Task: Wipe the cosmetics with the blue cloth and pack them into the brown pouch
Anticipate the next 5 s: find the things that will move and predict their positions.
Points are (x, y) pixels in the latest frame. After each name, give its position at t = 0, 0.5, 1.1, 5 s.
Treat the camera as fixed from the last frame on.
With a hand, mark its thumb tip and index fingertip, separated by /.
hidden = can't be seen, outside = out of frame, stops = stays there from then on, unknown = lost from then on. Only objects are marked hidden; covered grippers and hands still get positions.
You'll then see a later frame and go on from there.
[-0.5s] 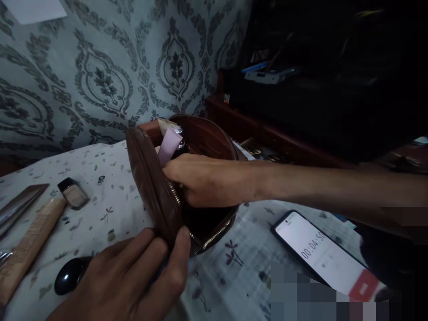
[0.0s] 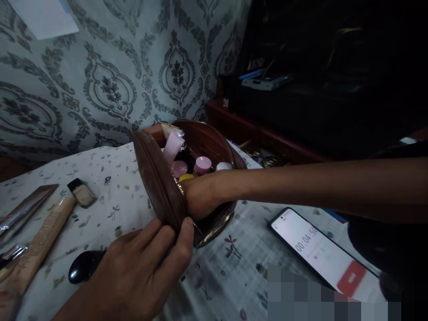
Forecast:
left hand: (164, 253)/(195, 222) (166, 252)/(192, 224) (168, 253)/(194, 223) (92, 293)/(105, 260)

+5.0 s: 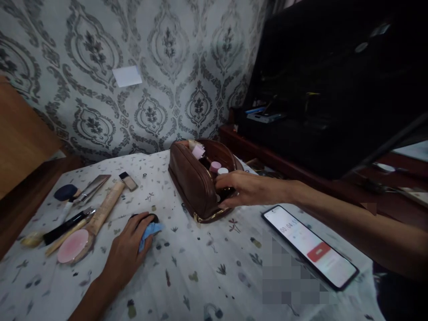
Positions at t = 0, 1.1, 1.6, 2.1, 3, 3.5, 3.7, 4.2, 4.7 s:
blue cloth: (150, 233) (149, 234) (148, 234) (117, 227) (138, 251) (137, 262) (139, 259) (129, 268) (132, 267)
green jar with dark lid: (154, 218) (154, 218) (154, 218) (154, 218) (161, 237) (159, 241) (159, 242) (155, 241) (157, 234)
left hand: (148, 231)/(154, 217) (148, 232)/(154, 218) (148, 233)/(153, 219) (111, 216)/(114, 207) (140, 229)/(148, 222) (140, 238)/(146, 235) (141, 238)/(140, 233) (125, 239)/(142, 230) (139, 248)/(149, 248)
right hand: (218, 206)/(218, 202) (222, 205)/(213, 201) (224, 203)/(212, 195) (166, 244)/(157, 228) (141, 269)/(146, 236) (140, 274)/(145, 233) (140, 274)/(145, 241) (142, 275)/(142, 239) (142, 266)/(148, 237)

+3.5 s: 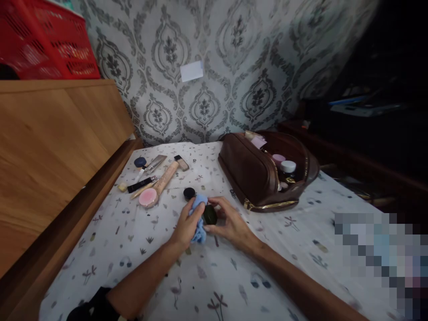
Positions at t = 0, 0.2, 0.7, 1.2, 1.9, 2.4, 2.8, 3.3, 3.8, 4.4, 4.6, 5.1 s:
blue cloth: (199, 219) (199, 219) (194, 220) (196, 221) (195, 225) (197, 220) (200, 217) (196, 227) (197, 231) (199, 230) (199, 230) (199, 222)
green jar with dark lid: (210, 215) (210, 215) (207, 213) (209, 208) (206, 212) (208, 209) (208, 209) (206, 211) (206, 214) stops
left hand: (204, 202)/(205, 203) (202, 204)/(198, 202) (196, 197)/(202, 198) (206, 207)/(207, 213) (200, 200)/(206, 215) (206, 205)/(205, 197) (215, 219)/(208, 203) (197, 201)/(204, 210) (201, 202)/(203, 213) (201, 203)/(200, 204) stops
right hand: (203, 228)/(204, 202) (203, 227)/(203, 208) (207, 227)/(202, 205) (206, 221)/(206, 205) (205, 224)/(207, 205) (208, 219)/(206, 202) (210, 210)/(207, 210) (204, 222)/(204, 209) (204, 224)/(206, 211) (206, 227)/(209, 208) (207, 227)/(209, 208) (211, 224)/(211, 207)

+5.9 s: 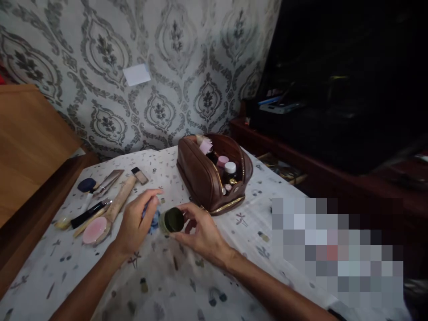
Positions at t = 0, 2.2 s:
blue cloth: (153, 218) (198, 183)
left hand: (157, 197)/(163, 195) (202, 187)/(217, 172)
right hand: (171, 235)/(174, 216) (206, 183)/(211, 178)

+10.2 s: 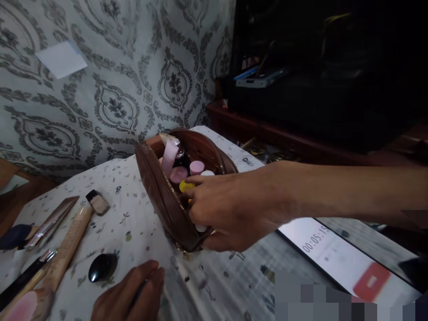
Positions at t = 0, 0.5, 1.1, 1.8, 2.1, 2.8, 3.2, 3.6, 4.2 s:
blue cloth: hidden hidden (82, 315) (99, 269) (95, 274) (35, 303) outside outside (84, 319)
small round black jar: (102, 267) (102, 267) (102, 267) hidden hidden (85, 307) (88, 305) (88, 305) hidden

